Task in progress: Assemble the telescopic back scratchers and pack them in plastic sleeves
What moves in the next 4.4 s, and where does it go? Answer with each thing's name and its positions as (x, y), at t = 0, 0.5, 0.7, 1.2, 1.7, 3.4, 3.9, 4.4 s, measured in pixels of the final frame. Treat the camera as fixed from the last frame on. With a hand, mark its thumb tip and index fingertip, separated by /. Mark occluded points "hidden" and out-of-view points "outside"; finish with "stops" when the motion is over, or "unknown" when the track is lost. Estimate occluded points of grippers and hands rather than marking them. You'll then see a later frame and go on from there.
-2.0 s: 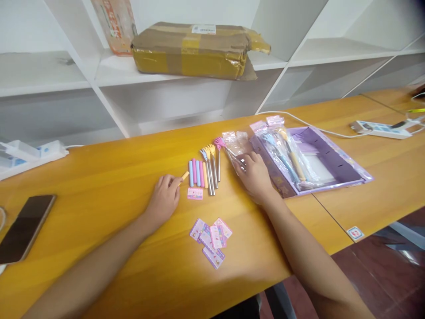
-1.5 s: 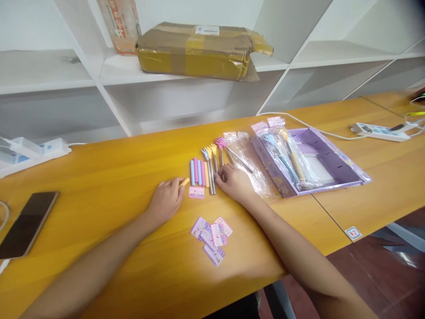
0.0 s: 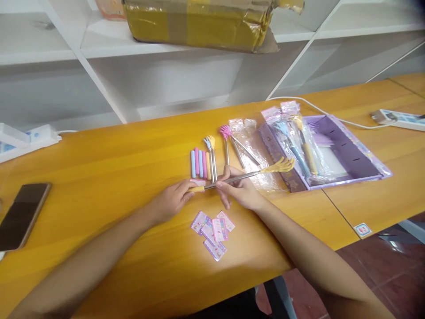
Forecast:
yellow handle grip: (197, 189) (196, 191) (194, 185) (193, 186) (194, 188) hidden hidden (118, 220)
telescopic metal rod with yellow claw: (249, 175) (237, 183) (228, 169) (221, 176) (212, 184) (210, 215) (223, 219) (236, 213)
left hand: (193, 194)/(202, 186) (194, 195)/(199, 191) (191, 187)/(195, 187) (192, 189)/(193, 191) (192, 191)/(196, 191) (146, 214)/(141, 214) (112, 229)/(105, 226) (118, 222)/(117, 222)
right hand: (217, 182)/(226, 182) (205, 192)/(209, 188) (228, 169)/(226, 168) (217, 178)/(220, 177) (200, 188)/(205, 188) (266, 200)/(258, 201) (309, 189)/(310, 190) (322, 184)/(315, 182)

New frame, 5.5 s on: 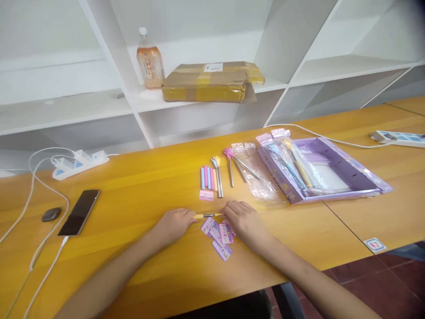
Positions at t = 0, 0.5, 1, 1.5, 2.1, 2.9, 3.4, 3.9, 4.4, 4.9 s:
yellow handle grip: (198, 216) (133, 205) (138, 211) (146, 211) (192, 201) (167, 203) (119, 207) (134, 206) (150, 205) (149, 206)
telescopic metal rod with yellow claw: (212, 214) (231, 202) (228, 207) (233, 201) (204, 196) (212, 198) (269, 178) (233, 198) (232, 201) (229, 201)
left hand: (196, 219)/(191, 222) (133, 205)/(132, 209) (136, 213)/(134, 214) (143, 214)/(143, 214) (189, 204)/(187, 206) (163, 206)/(161, 210) (117, 210)/(118, 207) (153, 208)/(156, 210) (148, 207)/(155, 203) (150, 208)/(156, 203)
right hand: (225, 214)/(226, 218) (329, 196)/(326, 197) (323, 203)/(318, 202) (328, 192)/(319, 189) (217, 193)/(213, 194) (256, 192)/(249, 193) (348, 188)/(350, 190) (314, 195)/(312, 196) (309, 196)/(305, 198) (308, 196)/(304, 199)

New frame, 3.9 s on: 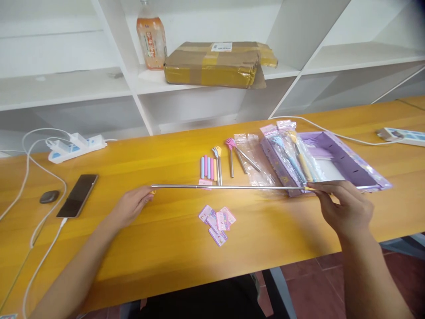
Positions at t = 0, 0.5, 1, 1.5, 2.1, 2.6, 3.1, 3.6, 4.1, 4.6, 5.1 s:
yellow handle grip: (131, 191) (147, 190) (147, 192) (180, 195) (191, 186) (188, 182) (186, 180) (194, 187) (197, 188) (198, 191) (200, 194)
telescopic metal rod with yellow claw: (231, 187) (229, 190) (227, 190) (218, 187) (203, 183) (203, 174) (202, 169) (202, 167) (206, 169) (205, 169) (222, 171)
clear plastic sleeve: hidden hidden hidden hidden hidden (259, 173) (262, 181) (235, 190) (225, 191) (202, 191) (195, 171)
left hand: (151, 194)/(153, 196) (146, 193)/(153, 189) (147, 193)/(154, 189) (178, 197)/(178, 196) (193, 188)/(193, 187) (189, 183)/(193, 181) (187, 181)/(186, 171) (197, 190)/(199, 189) (198, 192)/(196, 197) stops
right hand: (313, 186)/(310, 187) (307, 188)/(303, 190) (306, 188)/(301, 190) (259, 178)/(248, 179) (216, 179)/(208, 181) (260, 161)/(261, 161) (264, 164)/(264, 167) (226, 175)/(222, 172) (214, 189)/(208, 185) (211, 182)/(208, 177) (215, 180)/(213, 179)

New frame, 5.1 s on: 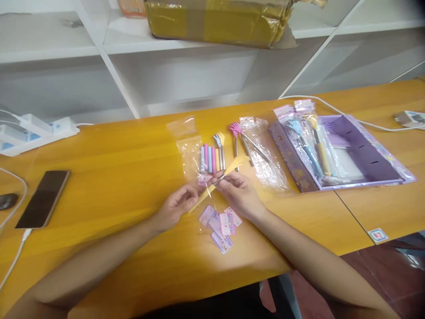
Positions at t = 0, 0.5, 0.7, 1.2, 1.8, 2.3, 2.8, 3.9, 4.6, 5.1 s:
yellow handle grip: (201, 198) hidden hidden hidden hidden hidden (211, 187) (188, 188) (192, 189) (195, 194)
telescopic metal rod with yellow claw: (230, 168) (201, 185) (200, 183) (202, 183) (201, 187) (199, 189) (179, 171) (170, 156) (177, 158) (169, 163)
clear plastic sleeve: (194, 168) (147, 160) (150, 157) (154, 160) (168, 170) (174, 170) (147, 158) (176, 165) (177, 159) (173, 168)
left hand: (196, 199)/(196, 202) (157, 167)/(157, 174) (162, 168)/(162, 174) (182, 178)/(183, 176) (186, 179)/(183, 177) (191, 188)/(187, 181) (165, 164)/(164, 163) (202, 202)/(203, 192) (201, 204)/(206, 196) (203, 207)/(205, 204)
right hand: (221, 181)/(216, 177) (213, 193)/(204, 188) (213, 192)/(204, 187) (213, 190)/(206, 185) (213, 192)/(205, 188) (209, 197)/(205, 183) (223, 200)/(210, 187) (202, 220)/(201, 185) (207, 202)/(204, 203) (205, 200)/(206, 188)

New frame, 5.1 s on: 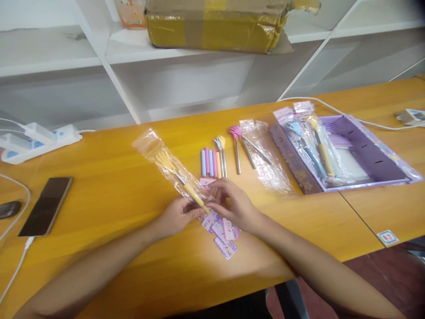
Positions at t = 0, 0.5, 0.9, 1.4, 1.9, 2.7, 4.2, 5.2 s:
yellow handle grip: (197, 198) (199, 220) (199, 260) (193, 257) (192, 264) (195, 280) (200, 294) (200, 297)
telescopic metal rod with yellow claw: (170, 167) (183, 180) (179, 219) (179, 214) (187, 215) (193, 230) (200, 240) (202, 240)
clear plastic sleeve: (174, 173) (189, 198) (196, 252) (190, 243) (192, 241) (194, 246) (200, 262) (203, 260)
purple label card: (217, 225) (217, 225) (217, 225) (217, 225) (215, 214) (210, 195) (226, 186) (208, 196)
left hand: (206, 211)/(207, 208) (188, 190)/(190, 185) (181, 178)/(181, 187) (175, 173)/(178, 181) (178, 177)/(180, 181) (185, 182)/(187, 194) (199, 196)/(198, 201) (201, 202)/(201, 200)
right hand: (207, 204)/(208, 193) (207, 238)/(213, 228) (209, 252)/(213, 243) (216, 226)/(211, 208) (210, 207)/(217, 206) (218, 190)/(212, 181) (220, 183)/(217, 178) (211, 190)/(209, 190)

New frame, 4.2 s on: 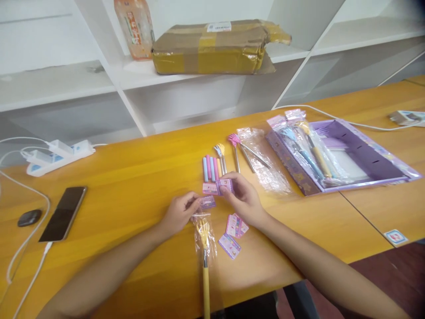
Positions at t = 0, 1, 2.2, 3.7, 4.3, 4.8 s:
purple label card: (224, 186) (209, 195) (208, 198) stops
left hand: (202, 199)/(202, 205) (204, 205)/(205, 203) (205, 207)/(205, 204) stops
right hand: (220, 185)/(218, 181) (213, 192)/(212, 193) (214, 198)/(214, 201) (211, 199)/(209, 193) stops

